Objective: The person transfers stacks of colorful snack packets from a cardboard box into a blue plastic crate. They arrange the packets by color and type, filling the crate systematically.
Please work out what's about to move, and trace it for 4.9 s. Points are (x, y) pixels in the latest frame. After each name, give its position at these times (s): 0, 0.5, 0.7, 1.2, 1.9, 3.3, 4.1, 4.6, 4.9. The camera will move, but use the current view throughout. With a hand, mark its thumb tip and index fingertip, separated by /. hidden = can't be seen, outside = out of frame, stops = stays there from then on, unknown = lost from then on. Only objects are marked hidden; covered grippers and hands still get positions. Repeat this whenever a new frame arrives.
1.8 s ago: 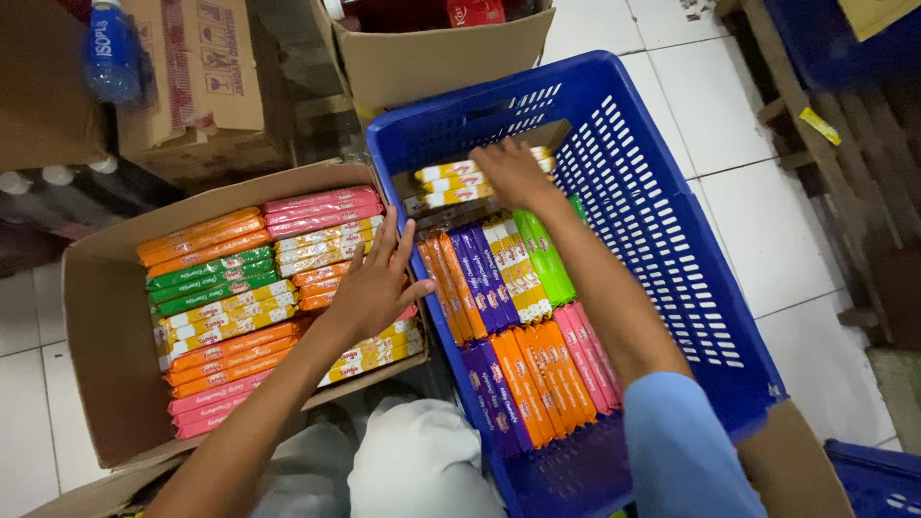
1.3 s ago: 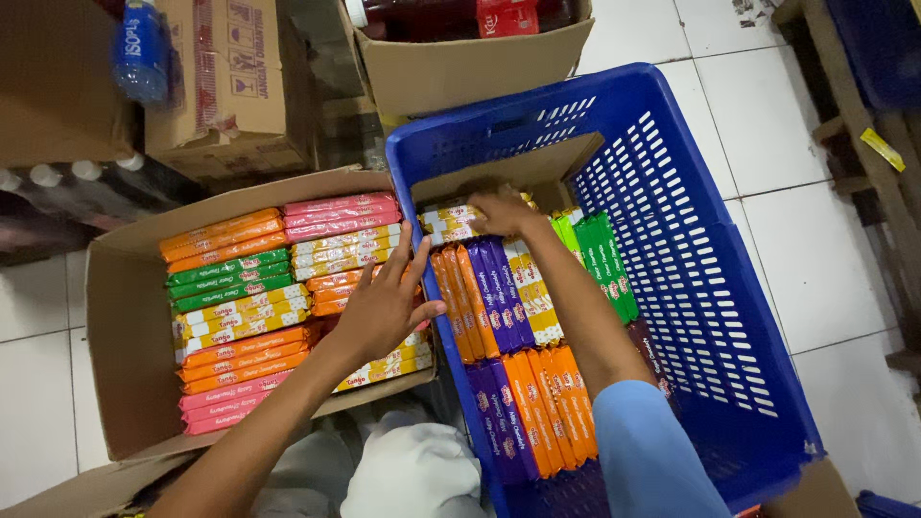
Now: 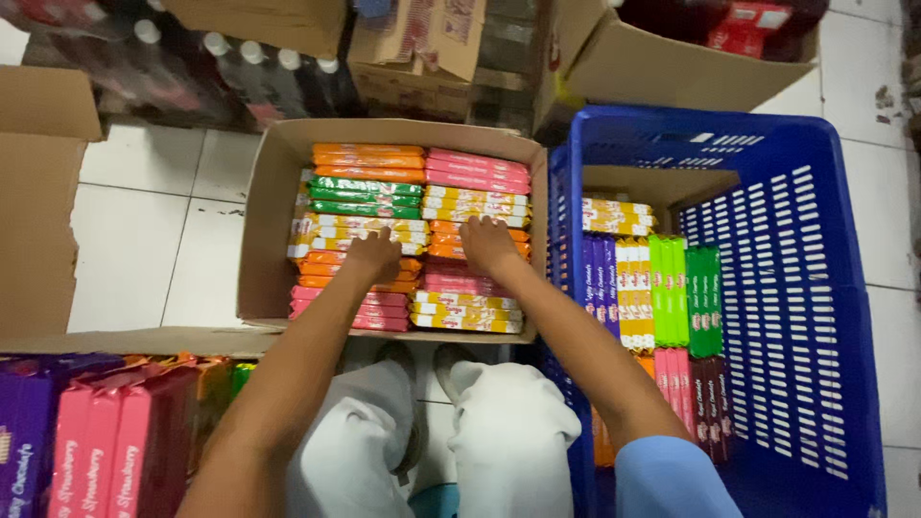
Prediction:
orange wafer packet stack: (475, 242) (475, 247) (476, 246) (461, 225) (741, 215) (698, 207) (707, 212) (682, 217) (684, 217)
left hand: (397, 269)/(394, 253) (394, 276)/(398, 267) (389, 276)/(398, 265) (387, 272)/(393, 252) (593, 269)/(597, 249) (611, 301)/(613, 270) stops
right hand: (473, 257)/(468, 235) (469, 240)/(468, 230) (481, 241)/(478, 232) (472, 256)/(465, 204) (727, 241)/(759, 190) (695, 234)/(721, 193) (706, 224)/(731, 196) (707, 236)/(700, 200) (695, 242)/(709, 196)

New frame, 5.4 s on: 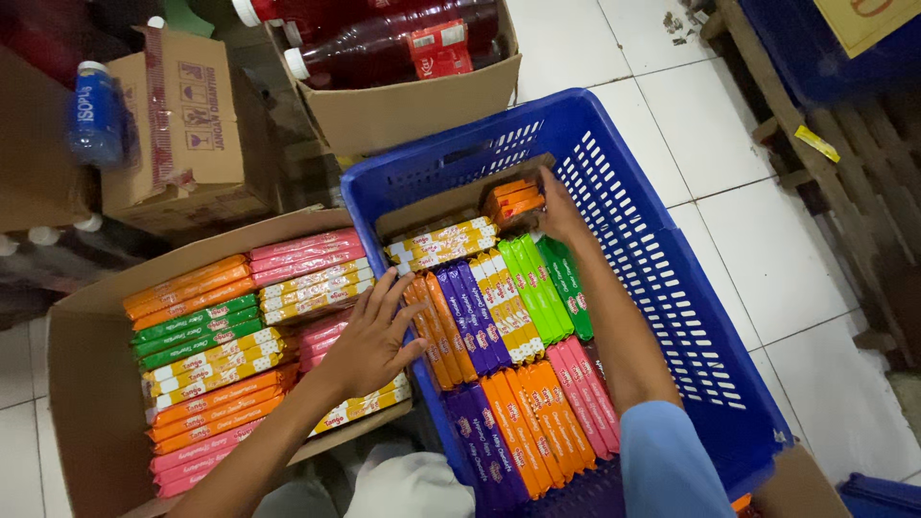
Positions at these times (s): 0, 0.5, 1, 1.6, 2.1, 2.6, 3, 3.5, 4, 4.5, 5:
yellow and white wafer packet stack: (315, 291) (315, 291) (323, 285) (316, 297) (263, 306) (440, 308) (603, 216) (562, 195) (558, 195) (550, 180) (552, 193)
left hand: (427, 342)/(423, 308) (384, 344)/(386, 289) (268, 361)/(260, 347) (269, 378)/(267, 356) (233, 334)/(190, 265) (378, 285)/(363, 260) (444, 332)/(434, 302) (430, 339)/(433, 308) stops
right hand: (538, 217)/(541, 167) (381, 247)/(371, 236) (327, 287)/(321, 271) (324, 285)/(326, 282) (257, 316)/(282, 265) (476, 355)/(455, 270) (594, 236)/(614, 189) (559, 187)/(571, 174) (557, 188)/(571, 160) (547, 164)/(563, 145) (544, 192)/(562, 178)

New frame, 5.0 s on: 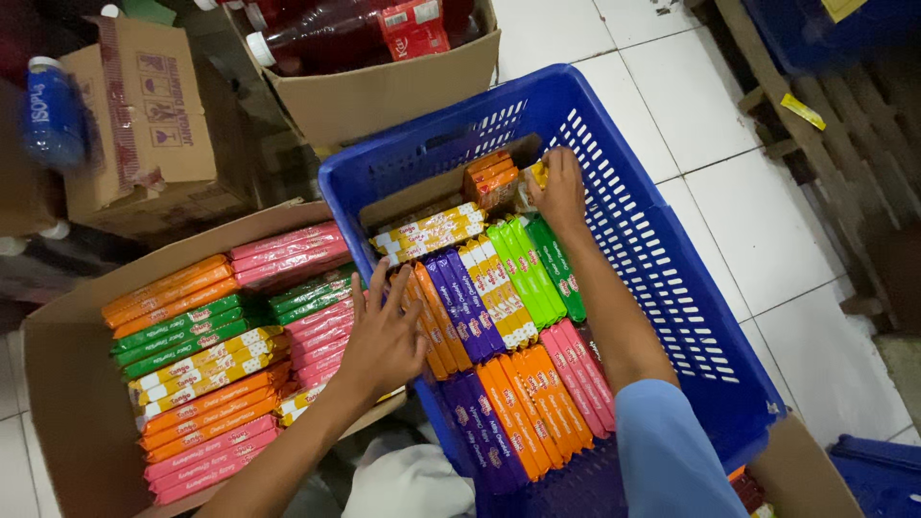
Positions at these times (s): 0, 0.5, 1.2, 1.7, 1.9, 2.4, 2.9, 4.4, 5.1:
yellow and white wafer packet stack: (535, 178) (535, 159) (532, 159) stops
yellow and white wafer packet stack: (302, 404) (302, 404) (302, 404) (302, 404) (302, 404) (313, 398) (321, 379) (552, 407) (504, 443)
left hand: (419, 339)/(417, 311) (416, 336)/(417, 309) (414, 337)/(415, 314) (425, 334)/(422, 298) (364, 326)/(358, 286) (241, 378)/(233, 357) (236, 390)/(223, 362) (419, 415)/(429, 365) (416, 417)/(417, 351)
right hand: (527, 178)/(545, 163) (533, 187)/(536, 159) (528, 201)/(531, 156) (485, 276)/(491, 241) (447, 264)/(438, 250) (306, 401)/(309, 375) (322, 381)/(312, 369) (529, 422)/(559, 373) (491, 428)/(506, 398)

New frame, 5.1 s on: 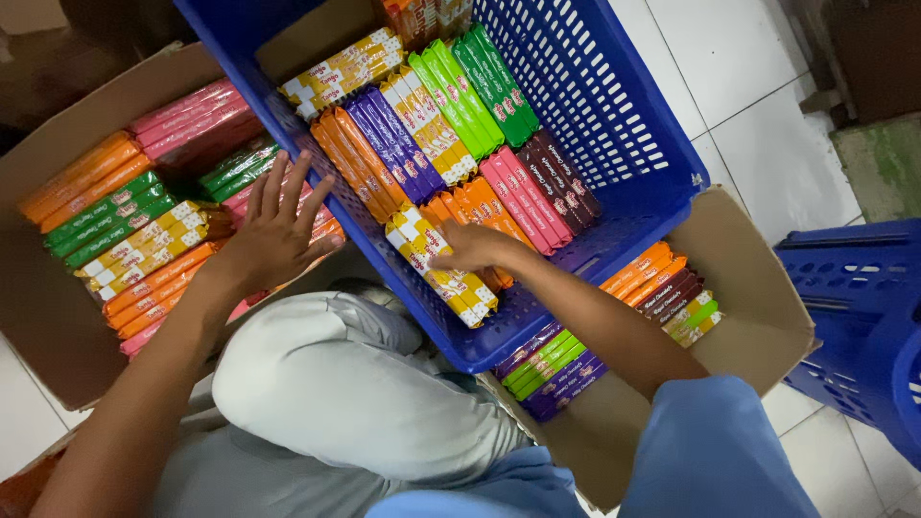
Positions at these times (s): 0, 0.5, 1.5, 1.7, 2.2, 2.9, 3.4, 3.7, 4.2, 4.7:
yellow and white wafer packet stack: hidden hidden (141, 253) (140, 262) (160, 246) (305, 181) (464, 215) (471, 244) (473, 245) (469, 232)
left hand: (340, 244)/(329, 182) (338, 247)/(329, 183) (147, 284)/(140, 265) (172, 302)/(168, 299) (143, 314)/(147, 309) (215, 219)/(218, 194) (353, 234)/(363, 209) (350, 230)/(357, 209) (349, 230)/(356, 209) (231, 209)/(225, 179)
right hand: (430, 258)/(447, 234) (443, 280)/(444, 247) (190, 259)/(166, 239) (160, 257)/(138, 225) (224, 248)/(192, 214) (361, 215)/(352, 140) (479, 261)/(492, 210) (486, 280)/(489, 238) (475, 241)/(475, 219) (411, 194)/(402, 188)

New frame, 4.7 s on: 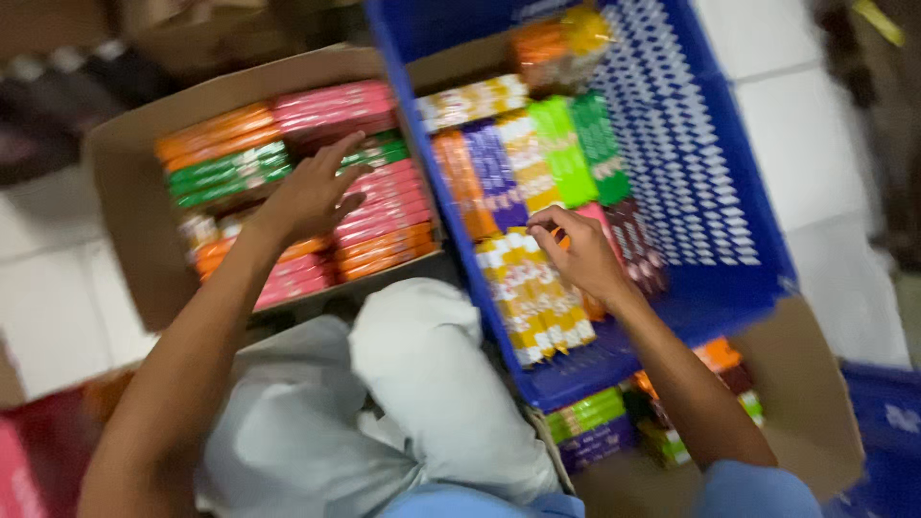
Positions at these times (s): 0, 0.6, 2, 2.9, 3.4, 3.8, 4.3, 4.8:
orange wafer packet stack: (230, 255) (256, 243) (226, 206) (614, 250) (598, 272) (591, 275) (587, 254) (587, 254)
left hand: (364, 199)/(368, 171) (235, 252)/(230, 248) (153, 235)/(102, 225) (486, 256)/(487, 226) (478, 256)/(474, 230) (476, 254)/(473, 228) (365, 220)/(361, 216) (216, 259)/(185, 240)
right hand: (534, 230)/(528, 223) (289, 232)/(282, 210) (265, 219)/(219, 187) (614, 263)/(638, 224) (594, 249)/(607, 216) (574, 255)/(577, 215) (553, 201)/(555, 173) (269, 254)/(261, 239)

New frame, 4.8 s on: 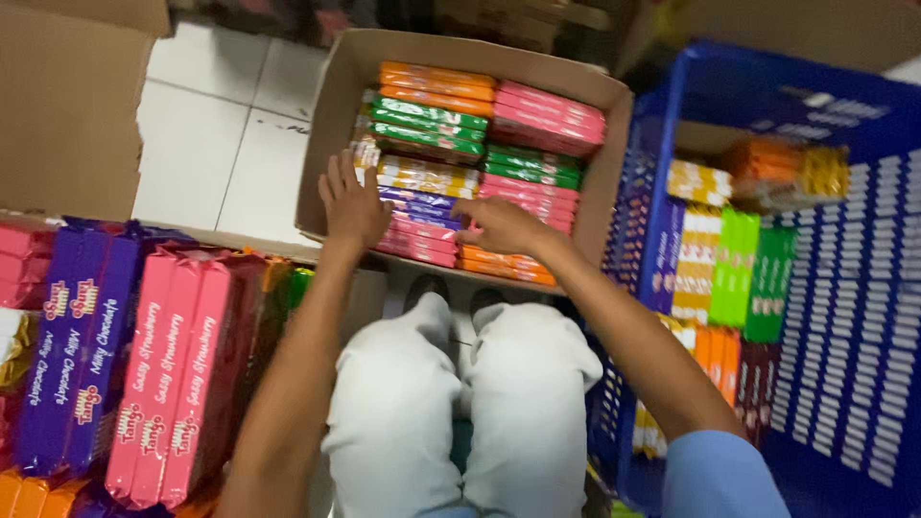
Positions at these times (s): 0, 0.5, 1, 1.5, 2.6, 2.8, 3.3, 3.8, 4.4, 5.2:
pink wafer packet stack: (417, 240) (405, 227) (406, 211) (632, 208) (767, 416) (758, 414) (772, 396) stops
pink wafer packet stack: (548, 115) (548, 115) (548, 115) (548, 115) (548, 115) (548, 115) (548, 115) (548, 115) (551, 130) (592, 151)
left hand: (389, 206)/(371, 175) (361, 222)/(343, 190) (350, 215)/(347, 207) (398, 206)/(392, 199) (636, 348)/(635, 322) (631, 347)/(627, 317) (623, 315)/(642, 288) (464, 209)/(457, 185) (456, 202)/(455, 161) (467, 213)/(474, 179)
right hand: (457, 236)/(453, 217) (418, 251)/(417, 214) (437, 236)/(424, 193) (651, 243)/(652, 176) (782, 392)/(789, 377) (759, 406)/(768, 383) (812, 374)/(811, 357) (594, 216)/(595, 201) (550, 155)/(562, 106) (600, 149)/(620, 119)

